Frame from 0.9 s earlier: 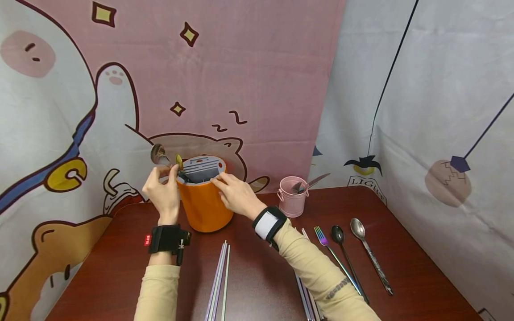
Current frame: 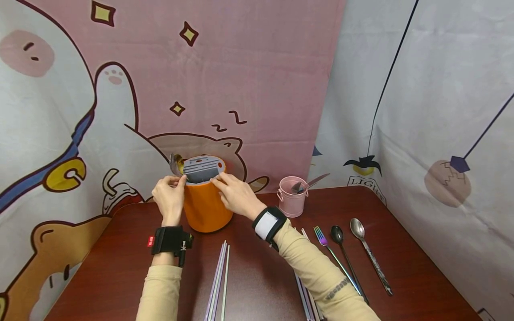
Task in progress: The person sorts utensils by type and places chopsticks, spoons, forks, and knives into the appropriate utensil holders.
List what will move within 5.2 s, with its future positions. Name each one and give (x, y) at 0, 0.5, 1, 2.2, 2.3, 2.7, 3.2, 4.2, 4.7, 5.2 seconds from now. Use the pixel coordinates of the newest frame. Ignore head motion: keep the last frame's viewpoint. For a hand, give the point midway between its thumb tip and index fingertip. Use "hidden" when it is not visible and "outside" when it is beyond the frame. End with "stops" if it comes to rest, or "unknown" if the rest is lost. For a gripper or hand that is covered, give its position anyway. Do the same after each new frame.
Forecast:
steel spoon with grey marbled handle: (370, 254) (370, 254) (370, 254) (370, 254) (366, 248) (365, 246) (364, 242) (280, 221) (261, 231) (260, 238)
left hand: (178, 178) (176, 178) (174, 178) (215, 224) (217, 225) (219, 226) (217, 225) (251, 230) (264, 237) (259, 235)
right hand: (212, 187) (211, 187) (209, 191) (357, 229) (364, 238) (369, 253) (368, 250) (284, 230) (267, 242) (270, 241)

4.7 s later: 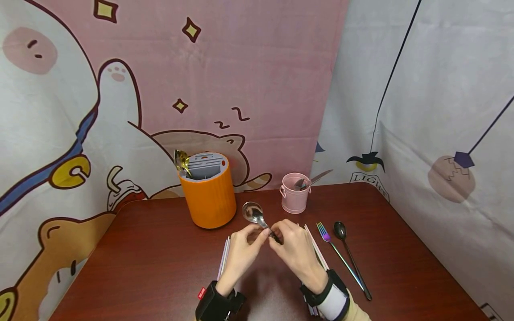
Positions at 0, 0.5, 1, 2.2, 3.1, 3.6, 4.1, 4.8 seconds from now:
steel spoon with grey marbled handle: (265, 226) (264, 233) (244, 223) (167, 157) (170, 158) (176, 161) (181, 163) (184, 162)
black spoon: (351, 259) (351, 259) (351, 259) (351, 259) (347, 246) stops
left hand: (268, 232) (263, 231) (242, 222) (163, 155) (172, 165) (178, 170) (183, 176) (185, 177)
right hand: (271, 238) (274, 237) (336, 227) (354, 247) (353, 248) (350, 249) stops

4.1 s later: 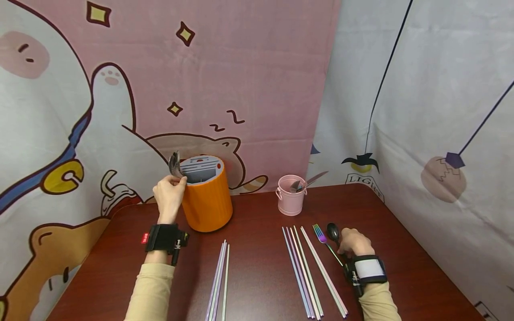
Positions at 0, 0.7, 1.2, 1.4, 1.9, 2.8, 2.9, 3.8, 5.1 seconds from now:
black spoon: (340, 245) (340, 244) (341, 239) (341, 237) (337, 227) (289, 219) (285, 220) (271, 224) (185, 178)
left hand: (179, 180) (180, 180) (181, 187) (188, 195) (221, 213) (282, 223) (284, 224) (266, 217) (176, 171)
right hand: (344, 255) (344, 251) (344, 244) (344, 241) (335, 225) (294, 226) (290, 228) (297, 224) (332, 254)

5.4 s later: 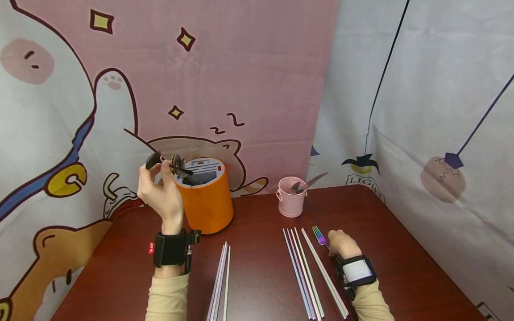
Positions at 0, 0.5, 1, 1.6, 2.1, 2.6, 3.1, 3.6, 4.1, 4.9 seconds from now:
iridescent rainbow fork: (329, 249) (329, 249) (329, 249) (328, 247) (323, 236) (309, 218) (297, 220) (282, 230) (279, 233) (252, 223)
left hand: (161, 159) (174, 169) (179, 179) (174, 184) (200, 207) (239, 221) (272, 228) (277, 226) (277, 229) (244, 217)
right hand: (332, 256) (333, 256) (334, 256) (332, 254) (326, 241) (315, 227) (301, 228) (289, 237) (282, 241) (311, 242)

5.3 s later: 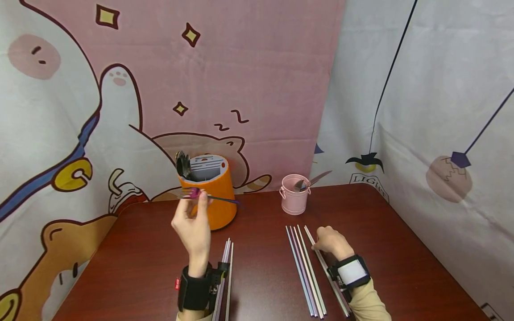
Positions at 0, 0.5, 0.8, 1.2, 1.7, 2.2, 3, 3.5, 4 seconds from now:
iridescent rainbow fork: (209, 197) (170, 174) (171, 174) (172, 172) (168, 158) (178, 162) (180, 165) hidden hidden
pink chopstick: (326, 267) (326, 267) (326, 267) (326, 267) (326, 267) (326, 267) (323, 266) (322, 264) (321, 249)
left hand: (201, 193) (157, 171) (163, 170) (166, 168) (168, 157) (178, 166) (182, 178) (188, 184) (194, 186)
right hand: (317, 251) (319, 255) (319, 255) (318, 255) (319, 255) (318, 255) (318, 254) (318, 254) (316, 237)

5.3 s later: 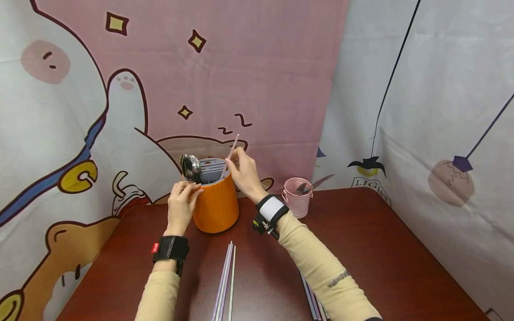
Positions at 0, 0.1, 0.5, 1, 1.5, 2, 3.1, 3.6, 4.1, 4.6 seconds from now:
pink chopstick: (230, 157) (228, 158) (224, 164) stops
pale green chopstick: (328, 274) (328, 274) (328, 274) (328, 274) (328, 274) (328, 274) (316, 253) (279, 207) (247, 163) (233, 158)
right hand: (225, 159) (223, 161) (223, 166) (240, 183) (285, 213) (316, 247) (312, 235) (286, 202) (254, 159) (233, 155)

